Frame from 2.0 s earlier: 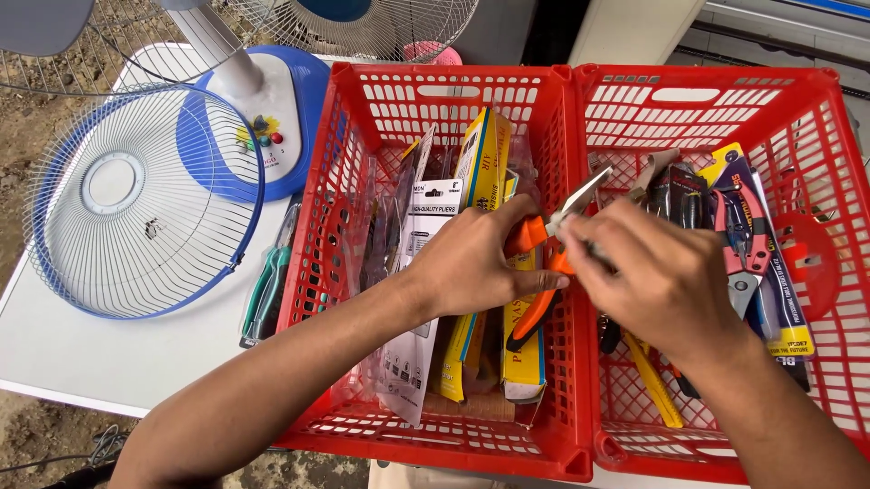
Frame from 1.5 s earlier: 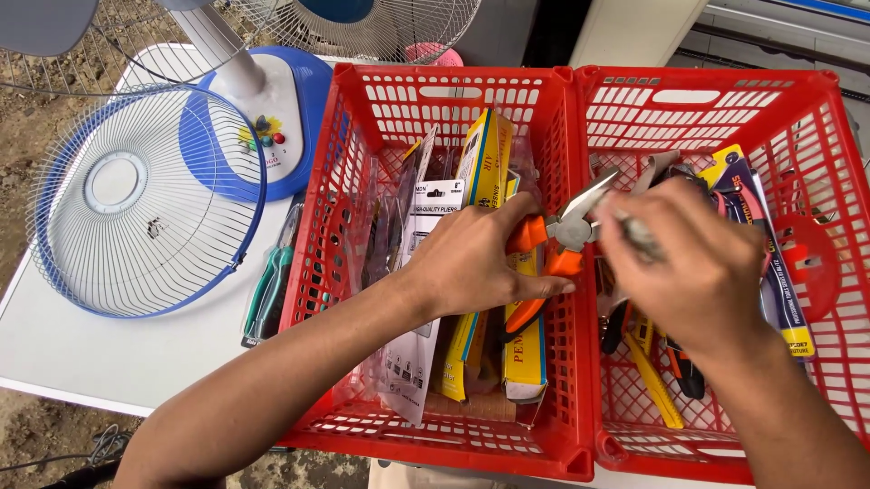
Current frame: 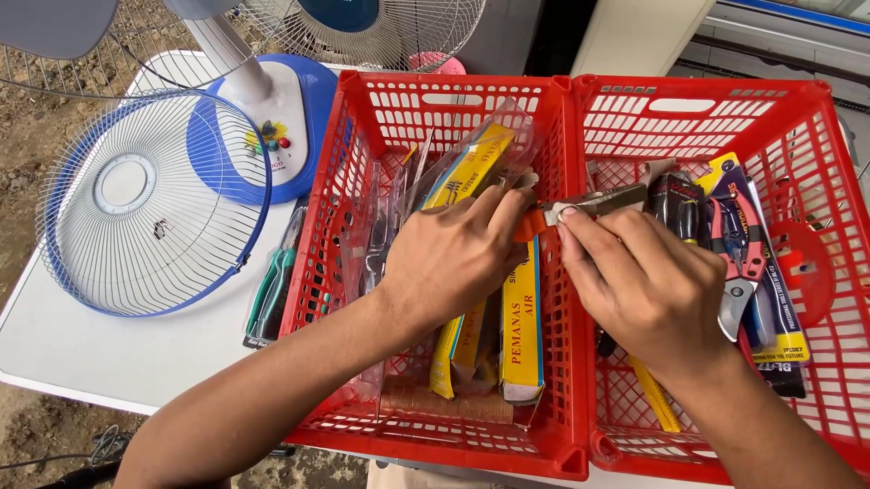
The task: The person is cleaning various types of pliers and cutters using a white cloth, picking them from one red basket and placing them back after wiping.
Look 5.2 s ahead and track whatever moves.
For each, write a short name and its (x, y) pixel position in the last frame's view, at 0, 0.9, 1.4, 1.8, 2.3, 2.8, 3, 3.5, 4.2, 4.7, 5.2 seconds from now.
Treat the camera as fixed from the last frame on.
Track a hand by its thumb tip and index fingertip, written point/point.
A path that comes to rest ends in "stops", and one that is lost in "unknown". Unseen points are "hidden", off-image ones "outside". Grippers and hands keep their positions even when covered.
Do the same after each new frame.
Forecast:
orange-handled pliers: (544, 220) (542, 230) (543, 236) (542, 231) (540, 221) (538, 225) (541, 245) (542, 249) (543, 241) (536, 234) (536, 237)
white cloth: (568, 215) (594, 258) (576, 253) (640, 255) (624, 241) (617, 253) (609, 254) (597, 249) (591, 265) (581, 262) (579, 267)
left hand: (516, 230)/(517, 198) (521, 247)/(517, 217) (521, 255)/(519, 219) (525, 253)/(521, 216) (516, 245)/(513, 208) (507, 237)/(512, 212) (508, 234)/(517, 237) (504, 242)/(518, 241) (510, 239)/(529, 226) (509, 225)/(530, 210) (513, 229)/(528, 216)
right hand: (569, 216)/(573, 217) (588, 243)/(598, 248) (576, 234)/(565, 231) (623, 250)/(638, 212) (633, 223)/(638, 204) (606, 236)/(620, 212) (581, 245)/(599, 212) (573, 260)/(554, 234) (578, 265)/(564, 235) (579, 251)/(563, 227) (563, 265)/(562, 233)

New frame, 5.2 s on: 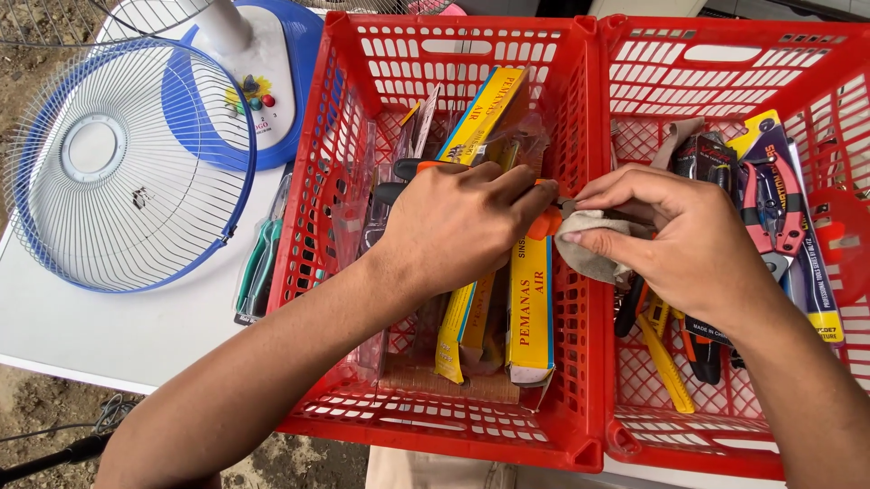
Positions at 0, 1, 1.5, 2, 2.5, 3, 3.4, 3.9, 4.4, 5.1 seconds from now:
orange-handled pliers: (548, 211) (551, 201) (547, 194) (564, 208) (564, 165) (580, 182) (578, 200) (571, 205) (568, 230) (565, 252)
white cloth: (595, 244) (680, 202) (609, 236) (620, 262) (654, 224) (639, 209) (627, 219) (642, 232) (696, 234) (654, 267)
left hand: (521, 201)/(539, 186) (517, 180)/(554, 172) (532, 165)/(542, 135) (513, 223)/(547, 130) (546, 214)/(499, 169) (562, 217)/(529, 168) (570, 226)/(518, 168) (571, 225)/(530, 107) (571, 224)/(503, 228) (568, 253)/(486, 249)
right hand: (577, 242)/(577, 206) (717, 139)/(658, 144) (602, 229)/(611, 177) (662, 194)/(628, 210) (649, 177)/(659, 135) (638, 160)/(648, 118) (588, 202)/(670, 112) (641, 189)/(647, 141) (713, 186)/(701, 172) (616, 240)/(602, 210)

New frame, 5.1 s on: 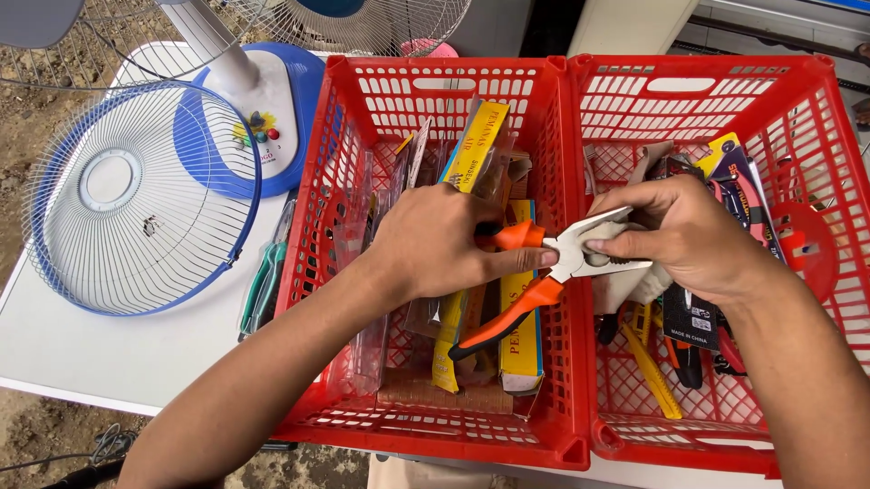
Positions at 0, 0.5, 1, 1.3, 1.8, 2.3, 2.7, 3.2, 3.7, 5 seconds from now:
orange-handled pliers: (546, 262) (546, 268) (549, 274) (545, 255) (539, 257) (535, 275) (525, 268) (529, 252) (525, 246) (554, 233)
white cloth: (631, 276) (644, 278) (644, 286) (662, 229) (628, 261) (621, 259) (660, 211) (620, 232) (580, 250) (615, 275)
left hand: (548, 262)/(476, 262) (549, 276)/(485, 251) (553, 284)/(476, 259) (542, 259)/(501, 222) (540, 259)/(472, 252) (541, 275)/(452, 247) (526, 268)/(441, 242) (534, 254)/(447, 246) (529, 245)/(443, 247) (546, 258)/(513, 191)
right hand: (594, 252)/(581, 225) (621, 263)/(594, 245) (614, 275)/(600, 267) (679, 200)/(669, 177) (619, 235)/(597, 202) (585, 263)/(573, 222) (707, 157)/(691, 136) (617, 232)/(614, 210) (582, 262)/(568, 237) (624, 238)/(594, 272)

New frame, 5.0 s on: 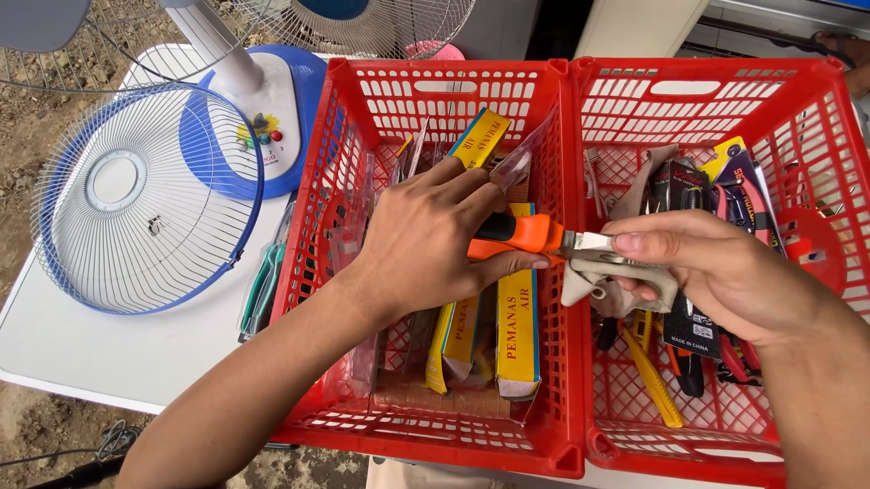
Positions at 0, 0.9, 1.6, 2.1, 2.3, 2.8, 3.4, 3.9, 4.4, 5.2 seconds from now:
orange-handled pliers: (552, 239) (554, 247) (548, 270) (547, 260) (546, 259) (546, 257) (549, 260) (554, 258) stops
white cloth: (614, 283) (630, 278) (586, 254) (577, 252) (578, 249) (576, 243) stops
yellow water heater box: (476, 145) (442, 160) (429, 177) stops
left hand: (542, 265)/(511, 196) (504, 279)/(495, 235) (494, 261)/(488, 259) (505, 278)/(487, 257) (486, 280)/(484, 262) (518, 284)/(481, 269) (489, 281)/(480, 269) (495, 278)/(486, 266) (507, 280)/(489, 264) (506, 283)/(492, 266)
right hand: (624, 245)/(593, 278) (686, 210)/(620, 234) (590, 293)/(579, 280) (581, 270)/(576, 263) (575, 270)/(570, 252) (576, 262)/(570, 250) (582, 249)/(589, 255) (580, 243)/(587, 253) (582, 242)/(582, 243) (578, 235)/(582, 244)

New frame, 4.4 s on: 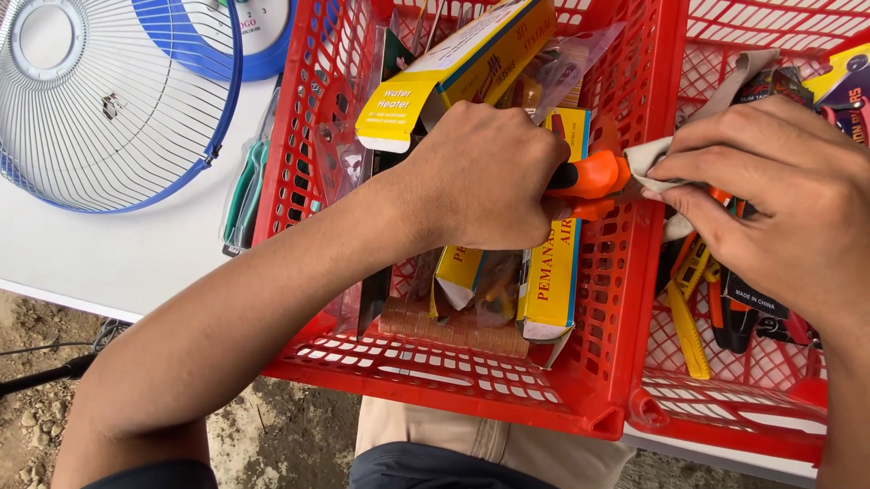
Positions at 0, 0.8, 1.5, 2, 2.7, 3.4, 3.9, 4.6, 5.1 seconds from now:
orange-handled pliers: (612, 179) (614, 179) (632, 132) (614, 81) (616, 71) (652, 108) (639, 83) (641, 94) (634, 109)
white cloth: (652, 164) (654, 161) (787, 202) (721, 131) (681, 151) (649, 164) (663, 197) (659, 140) (644, 135)
left hand: (548, 205)/(526, 184) (545, 209)/(529, 187) (612, 152)/(496, 163) (621, 89)/(523, 155) (590, 112)/(559, 144) (622, 164)/(612, 203) (615, 140)/(592, 160) (623, 136)/(594, 165) (621, 164)/(604, 205)
right hand: (658, 164)/(661, 165) (656, 154)/(661, 167) (813, 141)/(827, 105) (729, 108)/(765, 80) (677, 115)/(703, 82) (623, 115)/(661, 97) (648, 131)/(698, 130) (671, 117)/(756, 67) (633, 108)/(647, 66)

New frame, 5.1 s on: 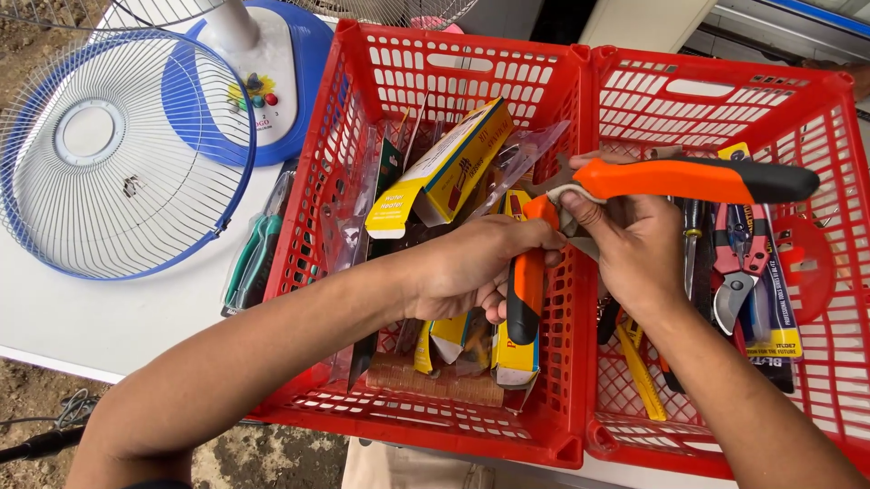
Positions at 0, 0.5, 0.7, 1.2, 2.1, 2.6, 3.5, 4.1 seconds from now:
orange-handled pliers: (568, 197) (583, 206) (571, 232) (562, 273) (554, 278) (541, 281) (537, 235) (527, 222)
white cloth: (579, 215) (598, 206) (579, 237) (574, 283) (587, 313) (590, 304) (564, 266) (575, 245)
left hand: (562, 236)/(553, 266) (603, 252)/(555, 346) (543, 168)/(515, 203) (560, 196)/(515, 243) (527, 180)/(492, 251) (520, 174)/(478, 233) (483, 148)/(459, 208) (485, 154)/(463, 206)
right hand: (568, 196)/(575, 167) (594, 190)/(601, 179) (571, 220)/(578, 201) (558, 261)/(561, 238) (534, 264)/(570, 303) (575, 278)/(541, 266) (533, 321)/(529, 246) (563, 267)/(556, 234)

